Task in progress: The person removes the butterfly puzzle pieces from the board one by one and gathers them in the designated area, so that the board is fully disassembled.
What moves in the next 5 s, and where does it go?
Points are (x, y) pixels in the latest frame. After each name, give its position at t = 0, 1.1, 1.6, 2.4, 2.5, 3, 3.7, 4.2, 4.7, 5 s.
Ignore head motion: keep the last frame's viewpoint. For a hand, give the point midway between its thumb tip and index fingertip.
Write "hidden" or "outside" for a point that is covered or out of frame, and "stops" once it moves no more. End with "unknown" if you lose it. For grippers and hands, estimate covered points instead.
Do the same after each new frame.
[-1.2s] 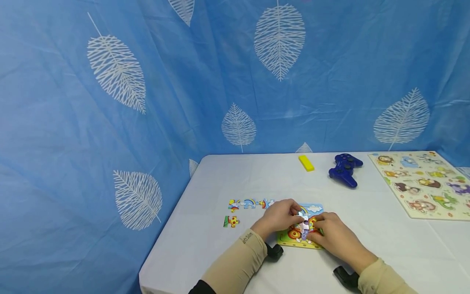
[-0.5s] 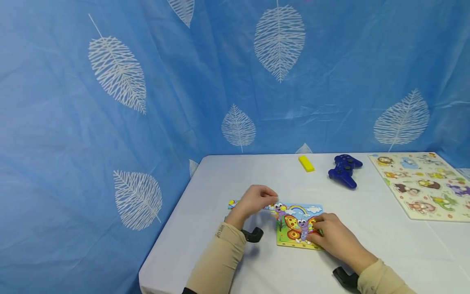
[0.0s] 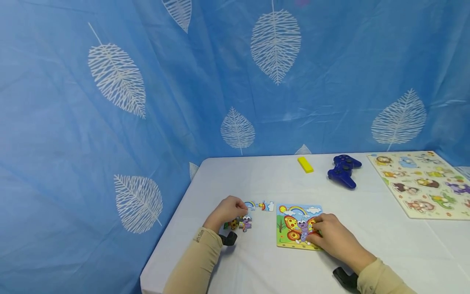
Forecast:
left hand: (249, 213) (254, 214) (287, 222) (294, 228) (293, 228) (307, 221) (319, 222) stops
right hand: (310, 239) (310, 240) (310, 238) (327, 236) (327, 242) (327, 245) stops

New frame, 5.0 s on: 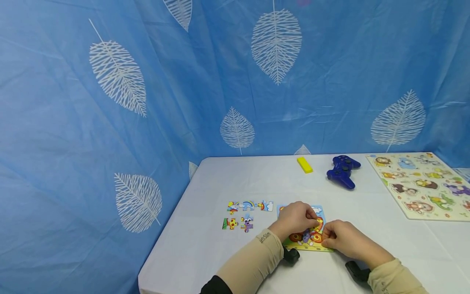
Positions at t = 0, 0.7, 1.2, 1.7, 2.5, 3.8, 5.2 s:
yellow upper wing puzzle piece: (319, 224) (317, 224) (316, 223) (284, 206) (265, 220) stops
green corner puzzle piece with red arc: (292, 240) (292, 240) (292, 240) (292, 240) (292, 240) (284, 237) (269, 230)
left hand: (319, 224) (321, 221) (320, 220) (289, 203) (271, 215) (294, 237) (274, 220)
right hand: (327, 246) (327, 246) (326, 245) (327, 245) (326, 244) (302, 237) (304, 241)

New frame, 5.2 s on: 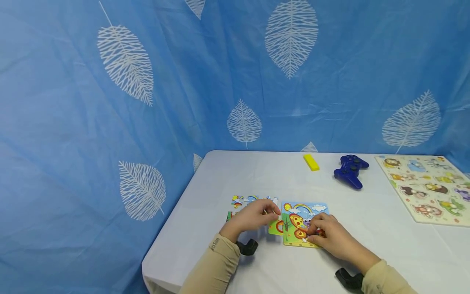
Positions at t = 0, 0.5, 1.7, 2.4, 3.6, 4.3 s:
green corner puzzle piece with red arc: (277, 228) (229, 237) stops
purple butterfly tail puzzle piece: (306, 238) (306, 238) (306, 238) (311, 239) (312, 236) (251, 236)
left hand: (280, 217) (234, 230) (306, 233) (311, 239) (312, 234) (251, 231)
right hand: (310, 239) (310, 239) (311, 236) (324, 235) stops

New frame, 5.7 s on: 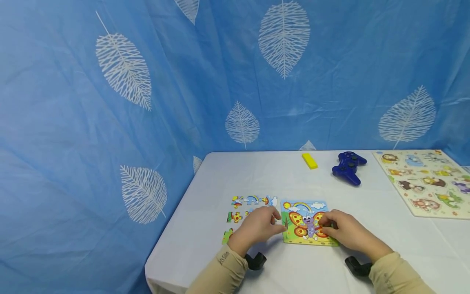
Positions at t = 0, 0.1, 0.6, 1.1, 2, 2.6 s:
green corner puzzle piece with orange wing: (323, 235) (323, 235) (323, 235) (326, 237) (295, 231) (268, 236)
left hand: (284, 227) (299, 229) (320, 234) (322, 235) (297, 223) (265, 232)
right hand: (322, 231) (323, 230) (325, 227) (328, 215) stops

